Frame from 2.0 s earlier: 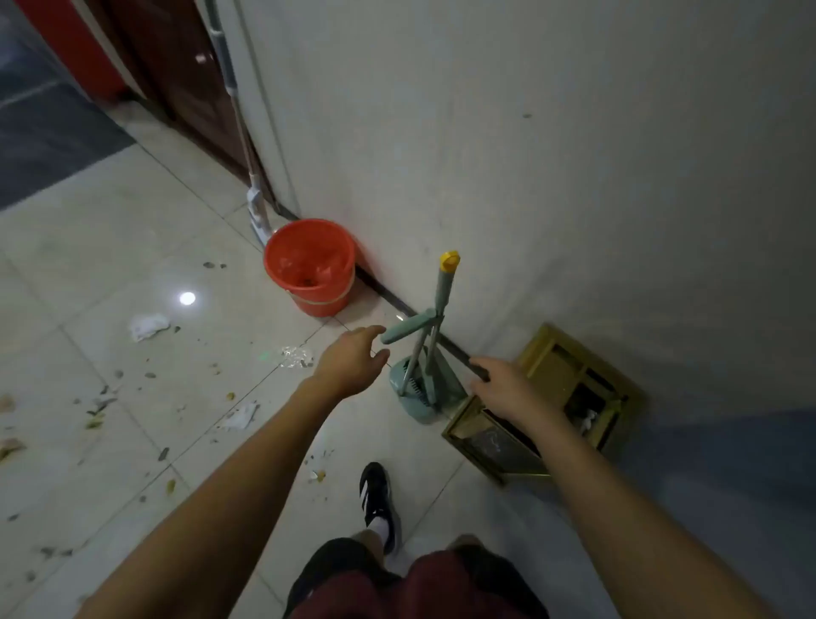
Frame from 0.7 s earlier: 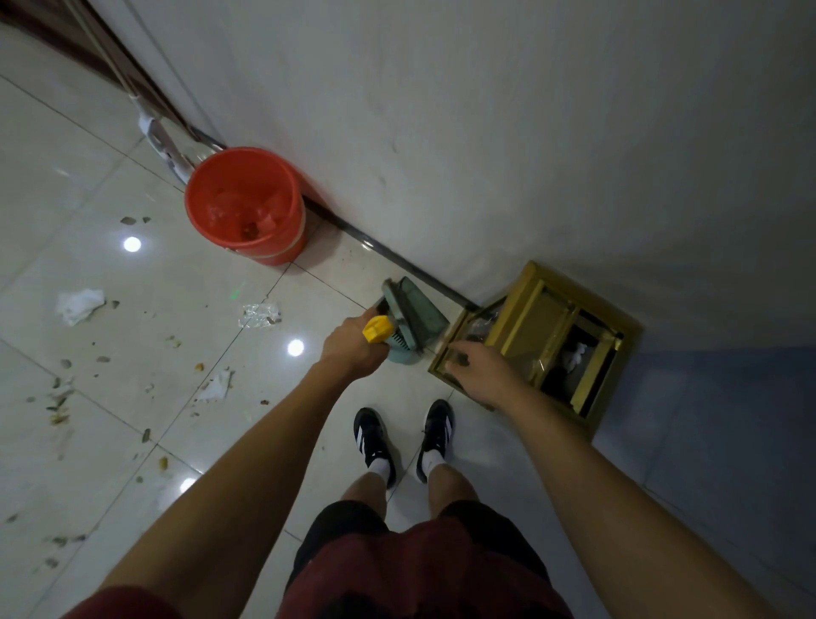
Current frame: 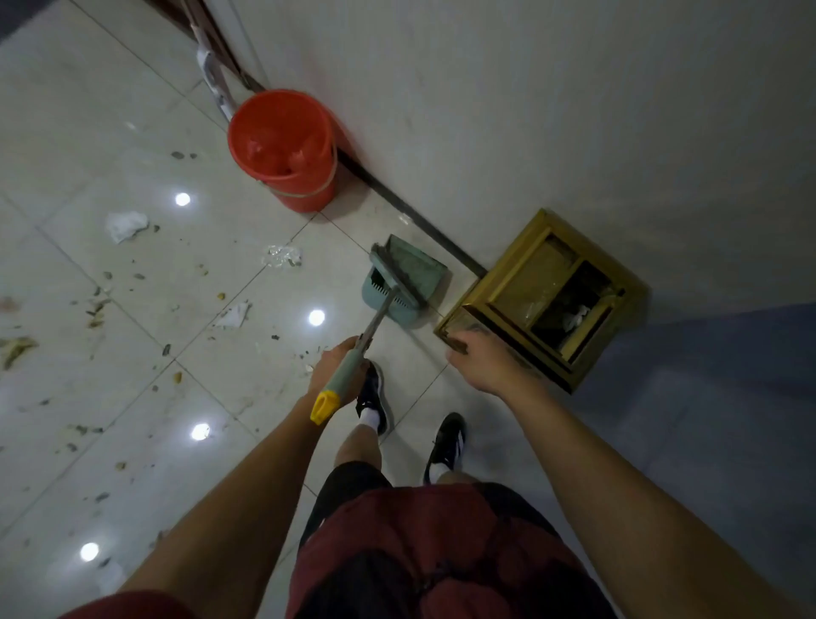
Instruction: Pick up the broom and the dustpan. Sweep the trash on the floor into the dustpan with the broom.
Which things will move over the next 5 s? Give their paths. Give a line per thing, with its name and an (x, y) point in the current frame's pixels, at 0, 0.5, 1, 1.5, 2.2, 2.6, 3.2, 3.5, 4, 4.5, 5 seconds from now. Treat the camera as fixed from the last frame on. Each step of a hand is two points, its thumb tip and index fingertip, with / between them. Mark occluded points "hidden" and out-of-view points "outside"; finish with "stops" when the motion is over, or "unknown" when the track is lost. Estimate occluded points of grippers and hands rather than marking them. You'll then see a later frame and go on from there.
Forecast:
green broom with yellow-tipped handle: (375, 325) (405, 372) (422, 378) (426, 387) (415, 389) (405, 380) (399, 371) (372, 385) (271, 438) (159, 494) (99, 505)
green long-handled dustpan: (403, 281) (405, 298) (406, 299) (408, 305) (385, 316) (340, 341) (296, 376) (249, 413) (155, 480) (89, 550) (93, 579)
left hand: (364, 360)/(363, 349) (409, 414)/(400, 392) (423, 428)/(415, 391) (427, 437)/(424, 395) (426, 441)/(421, 409) (377, 433)/(373, 412) (300, 462)/(296, 437) (254, 495)/(246, 480) (146, 566)/(145, 552) outside outside
right hand: (447, 353)/(451, 337) (443, 413)/(442, 392) (422, 431)/(426, 414) (426, 455)/(419, 437) (434, 460)/(428, 425) (450, 451)/(439, 404) (429, 418)/(428, 397) (398, 423)/(403, 411) (295, 476)/(300, 472) (203, 506)/(196, 507) (175, 493)/(164, 494)

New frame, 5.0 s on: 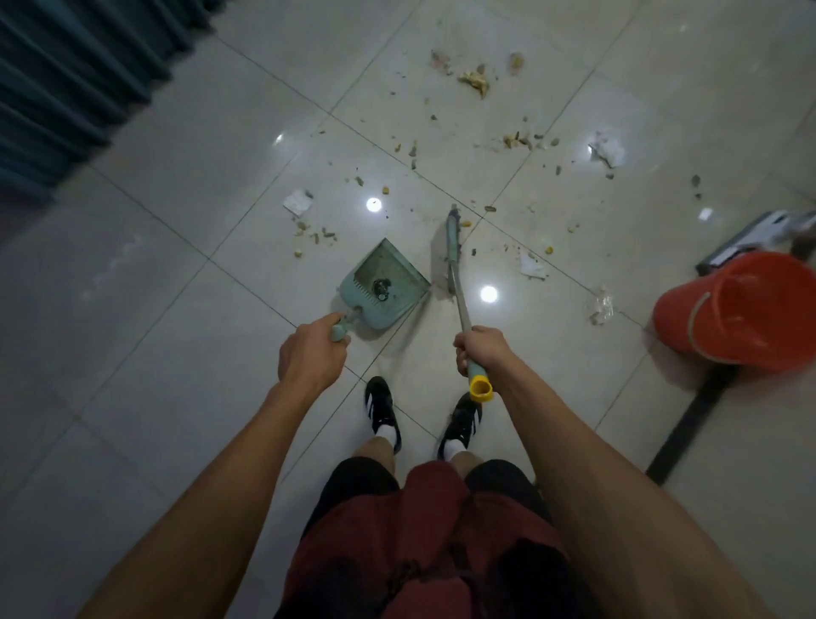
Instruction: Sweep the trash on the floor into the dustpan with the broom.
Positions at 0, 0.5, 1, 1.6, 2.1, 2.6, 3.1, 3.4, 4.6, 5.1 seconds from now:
green broom with yellow-tipped handle: (460, 300) (403, 319) (287, 373) (234, 385) (260, 341) (370, 282) (407, 246) (347, 235) (188, 211) (267, 188)
green long-handled dustpan: (383, 287) (335, 337) (219, 420) (159, 437) (200, 401) (284, 322) (328, 276) (278, 265) (116, 248) (181, 215)
left hand: (345, 333)/(344, 320) (304, 405)/(300, 385) (206, 491)/(208, 462) (159, 493)/(157, 467) (189, 459)/(197, 436) (267, 373)/(272, 353) (297, 318)/(295, 298) (247, 317)/(250, 295) (86, 288)/(98, 279) (138, 250)/(151, 244)
right hand: (459, 347)/(462, 343) (430, 366)/(426, 360) (327, 399)/(323, 395) (275, 405)/(286, 400) (322, 350)/(328, 346) (430, 307)/(430, 305) (461, 285)/(459, 283) (407, 271)/(410, 270) (242, 226)/(246, 224) (320, 208)/(321, 207)

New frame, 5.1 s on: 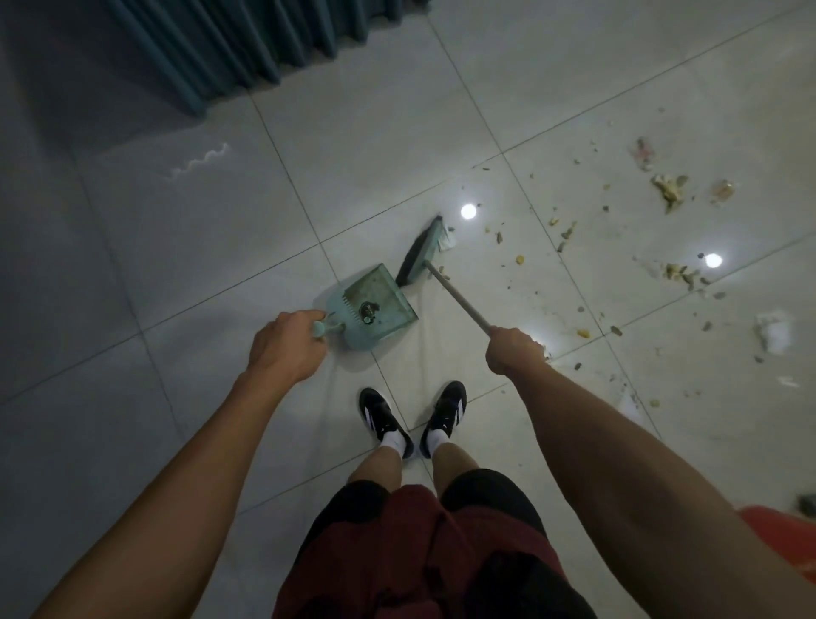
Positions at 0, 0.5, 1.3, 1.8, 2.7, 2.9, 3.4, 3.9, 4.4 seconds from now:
green broom with yellow-tipped handle: (451, 290) (549, 337) (572, 276) (483, 167) (506, 184) (546, 232) (610, 326) (613, 238) (558, 86)
green long-handled dustpan: (369, 310) (453, 320) (494, 267) (396, 142) (424, 148) (460, 181) (548, 269) (542, 197) (496, 45)
flat white paper scrap: (446, 239) (521, 279) (549, 303) stops
left hand: (316, 337)/(327, 328) (400, 325)/(413, 312) (425, 265)/(435, 267) (345, 149)/(354, 149) (372, 145)/(382, 146) (416, 172)/(420, 176) (502, 232)/(504, 238) (493, 159)/(490, 168) (457, 20)/(451, 25)
right hand: (502, 347)/(496, 335) (591, 410)/(583, 401) (593, 372)/(589, 356) (514, 242)/(515, 237) (522, 255)/(522, 253) (554, 305)/(552, 303) (599, 392)/(599, 390) (599, 321)/(600, 319) (560, 152)/(561, 159)

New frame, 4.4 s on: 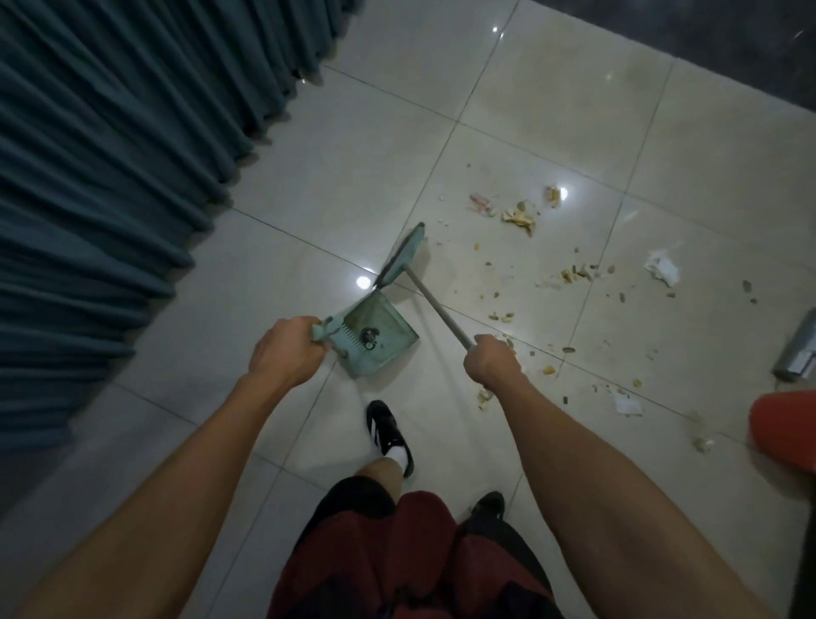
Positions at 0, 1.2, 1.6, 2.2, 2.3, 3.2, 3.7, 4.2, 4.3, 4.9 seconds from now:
green broom with yellow-tipped handle: (430, 297) (569, 392) (618, 432) (497, 332) (473, 316) (450, 191) (466, 129) (479, 128) (483, 135) (538, 238)
green long-handled dustpan: (371, 334) (479, 374) (544, 417) (435, 341) (408, 318) (387, 189) (425, 113) (428, 103) (427, 99) (463, 146)
yellowish food scraps and peels: (518, 219) (518, 219) (518, 219) (518, 219) (518, 219) (518, 219) (518, 219) (518, 219) (518, 219) (576, 176)
left hand: (323, 341)/(321, 346) (440, 360)/(439, 366) (498, 396)/(496, 399) (386, 328)/(387, 333) (362, 307)/(363, 313) (339, 180)/(340, 185) (381, 112)/(386, 114) (384, 84)/(386, 88) (384, 83)/(387, 89) (427, 126)/(427, 134)
right hand: (474, 355)/(474, 350) (595, 464)/(589, 457) (630, 510)/(628, 500) (524, 414)/(522, 406) (499, 398)/(499, 390) (480, 260)/(481, 255) (498, 176)/(500, 175) (517, 175)/(512, 178) (515, 181)/(511, 184) (548, 293)/(544, 298)

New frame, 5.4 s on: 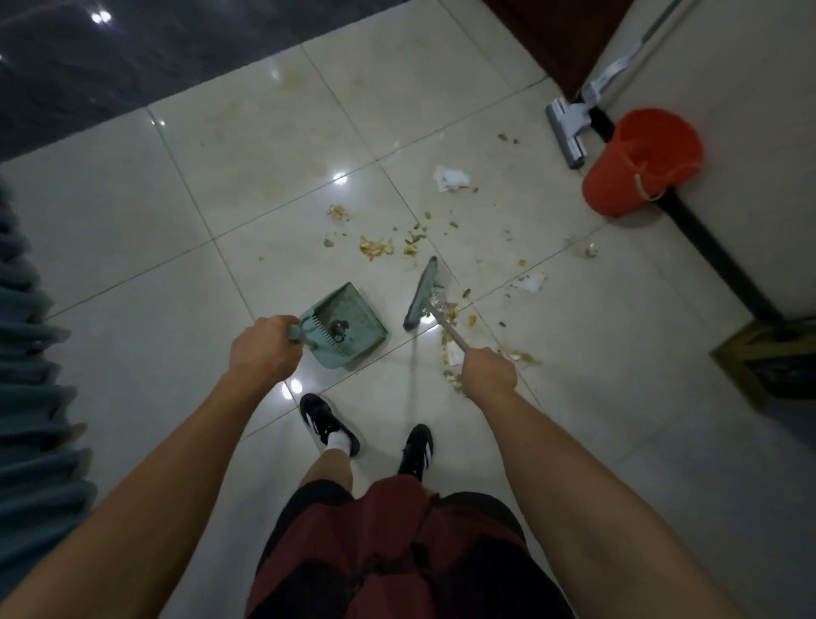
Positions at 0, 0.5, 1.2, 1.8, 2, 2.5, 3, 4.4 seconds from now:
green broom with yellow-tipped handle: (442, 322) (362, 284) (180, 236) (202, 183) (225, 178) (297, 204) (397, 264) (359, 132)
green long-handled dustpan: (342, 328) (283, 320) (103, 281) (109, 200) (129, 186) (182, 198) (289, 231) (293, 108)
yellowish food scraps and peels: (375, 248) (375, 248) (375, 248) (375, 248) (375, 248) (303, 188) (405, 259) (419, 171)
left hand: (294, 339)/(300, 336) (234, 341)/(241, 339) (56, 305)/(64, 308) (61, 219)/(67, 221) (80, 203)/(86, 206) (131, 208)/(139, 210) (243, 235)/(251, 238) (259, 97)/(263, 103)
right hand: (479, 370)/(477, 365) (415, 345)/(414, 341) (249, 265)/(251, 261) (255, 198)/(257, 202) (276, 200)/(279, 201) (333, 239)/(337, 244) (423, 309)/(426, 314) (376, 179)/(383, 184)

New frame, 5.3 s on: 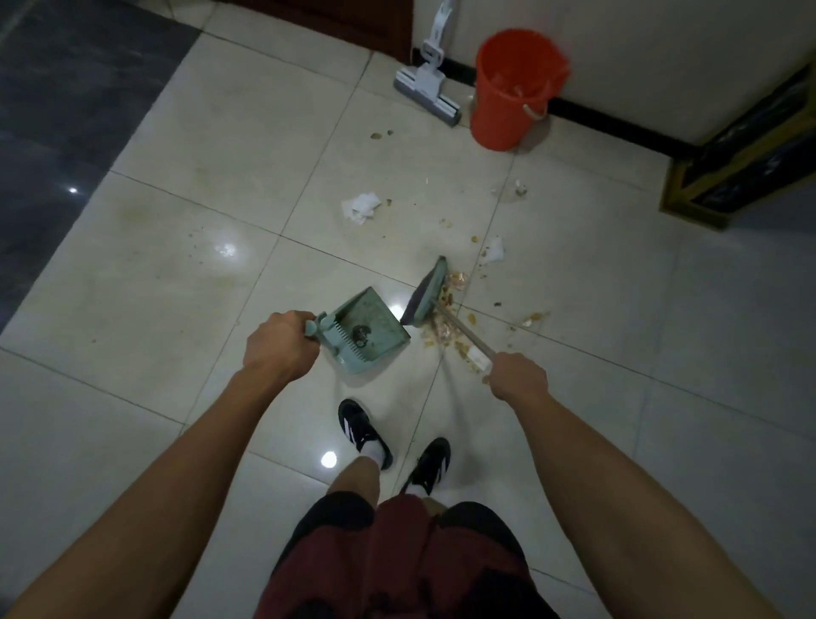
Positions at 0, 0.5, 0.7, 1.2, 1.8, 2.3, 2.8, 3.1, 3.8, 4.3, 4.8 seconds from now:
green broom with yellow-tipped handle: (458, 324) (448, 308) (404, 273) (305, 213) (303, 145) (339, 154) (390, 237) (419, 282) (399, 242) (335, 137) (336, 73)
green long-handled dustpan: (362, 332) (376, 330) (326, 302) (203, 239) (224, 139) (259, 137) (267, 187) (304, 236) (301, 228) (228, 123) (241, 56)
crumpled white tissue wad: (361, 207) (361, 207) (361, 207) (361, 207) (361, 207) (334, 123) (399, 232) (446, 312) (455, 270) (455, 270) hidden
yellowish food scraps and peels: (449, 329) (436, 322) (436, 322) (436, 322) (436, 322) (436, 322) (437, 312) (437, 325) (437, 317) stops
left hand: (312, 336)/(316, 335) (323, 334)/(330, 335) (277, 318)/(284, 318) (152, 251)/(158, 254) (174, 144)/(178, 151) (205, 129)/(208, 133) (219, 179)/(227, 181) (257, 219)/(263, 223) (241, 209)/(248, 215) (177, 101)/(178, 104) (187, 39)/(187, 43)
right hand: (501, 373)/(502, 362) (494, 363)/(491, 357) (458, 329)/(456, 326) (365, 254)/(366, 254) (351, 178)/(354, 179) (381, 189)/(382, 195) (410, 282)/(413, 286) (432, 334)/(431, 332) (424, 301)/(427, 300) (362, 192)/(368, 195) (365, 119)/(371, 125)

